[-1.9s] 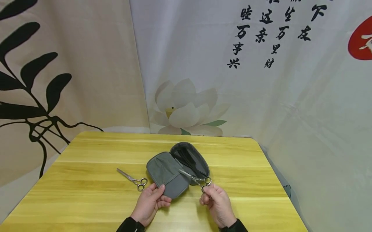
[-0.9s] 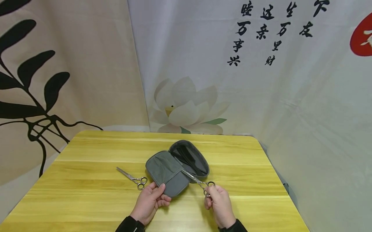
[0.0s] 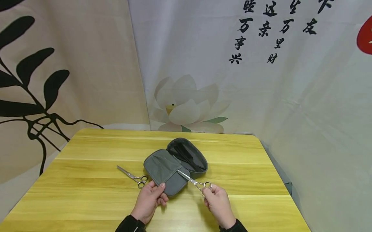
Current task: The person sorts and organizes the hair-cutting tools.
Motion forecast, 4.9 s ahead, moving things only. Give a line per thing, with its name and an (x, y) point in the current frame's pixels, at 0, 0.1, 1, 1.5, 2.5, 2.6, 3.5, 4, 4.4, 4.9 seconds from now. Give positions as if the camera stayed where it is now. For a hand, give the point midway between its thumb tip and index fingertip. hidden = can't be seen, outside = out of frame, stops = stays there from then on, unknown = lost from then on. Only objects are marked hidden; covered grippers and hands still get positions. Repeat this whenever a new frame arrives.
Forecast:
gray zippered tool case: (174, 166) (174, 166) (180, 169) (181, 170) (186, 174) stops
silver hair-cutting scissors: (195, 182) (194, 182) (186, 179) (186, 179) (185, 180) (185, 180) (182, 179) stops
left hand: (164, 184) (164, 183) (165, 189) (166, 190) (170, 191) stops
right hand: (201, 193) (202, 193) (192, 193) (193, 191) (192, 193) (192, 193) (189, 191) (191, 189) (188, 190) (186, 196)

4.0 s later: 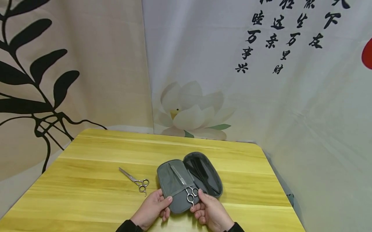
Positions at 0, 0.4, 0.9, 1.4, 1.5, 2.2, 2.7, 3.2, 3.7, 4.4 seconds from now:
right hand: (193, 194) (191, 196) (188, 201) (188, 199) (188, 200) (188, 200) (188, 200) (189, 198) (184, 205) (184, 203)

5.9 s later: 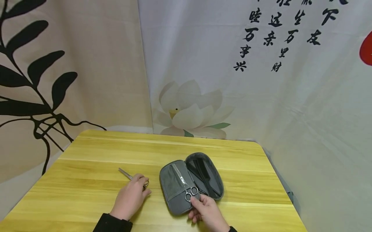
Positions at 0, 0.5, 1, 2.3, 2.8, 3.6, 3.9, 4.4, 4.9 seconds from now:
silver thinning scissors: (131, 178) (135, 182) (141, 187) (174, 189) (178, 192) (182, 194) (179, 190) (183, 187) (186, 184)
left hand: (148, 187) (142, 187) (139, 189) (182, 194) (177, 193) (174, 188) (152, 172) (163, 186) (164, 186)
right hand: (187, 200) (188, 206) (188, 206) (188, 206) (192, 201) (192, 199) (193, 197) (197, 194) (201, 191)

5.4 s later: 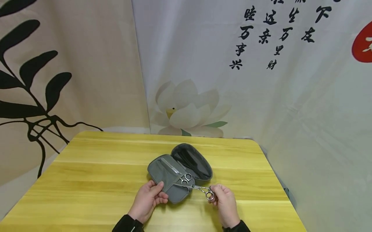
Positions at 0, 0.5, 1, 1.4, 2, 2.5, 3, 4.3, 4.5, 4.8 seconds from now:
silver thinning scissors: (195, 187) (187, 190) (176, 190) (176, 190) (176, 191) (176, 191) (176, 193) (173, 190) stops
left hand: (161, 183) (165, 186) (168, 188) (168, 189) (167, 190) (167, 190) (169, 192) (165, 188) (163, 187) (175, 197)
right hand: (209, 190) (198, 195) (187, 205) (187, 203) (187, 202) (187, 204) (182, 206) (185, 200) stops

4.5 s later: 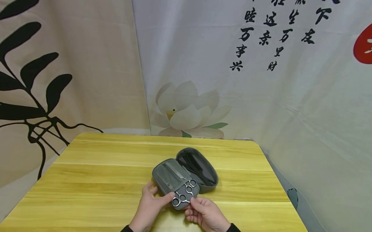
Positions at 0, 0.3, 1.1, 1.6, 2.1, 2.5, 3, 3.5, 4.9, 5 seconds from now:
gray zippered tool case: (184, 176) (184, 176) (185, 176) (185, 176) (185, 176) (185, 176) (186, 176) (181, 174) (176, 173) (176, 173)
silver hair-cutting scissors: (183, 179) (182, 179) (184, 179) (184, 179) (184, 180) (184, 180) (185, 180) (175, 176) (168, 172) (168, 172)
silver thinning scissors: (173, 191) (172, 190) (173, 189) (172, 188) (173, 188) (173, 189) (173, 189) (160, 180) (155, 173) (155, 173)
left hand: (164, 188) (175, 199) (175, 197) (174, 197) (177, 199) (177, 200) (177, 199) (163, 191) (149, 183) (149, 183)
right hand: (186, 202) (186, 201) (186, 201) (185, 202) (186, 202) (186, 201) (186, 202) (187, 198) (197, 194) (197, 194)

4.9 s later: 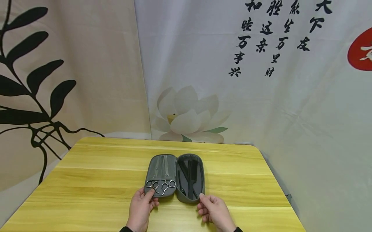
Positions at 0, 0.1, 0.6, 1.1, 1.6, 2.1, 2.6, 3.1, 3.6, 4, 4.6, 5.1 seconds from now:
gray zippered tool case: (176, 177) (176, 177) (176, 177) (176, 177) (176, 177) (176, 176) (176, 175) (178, 175) (180, 175) (180, 175) (188, 174) (189, 174)
silver thinning scissors: (155, 177) (155, 176) (155, 176) (155, 176) (156, 174) (157, 171) (158, 169) (164, 168) (167, 168) (167, 169) hidden hidden
left hand: (149, 187) (149, 187) (150, 186) (151, 186) (152, 186) (152, 184) (153, 182) (159, 177) (162, 177) (163, 178) (181, 182) (192, 195)

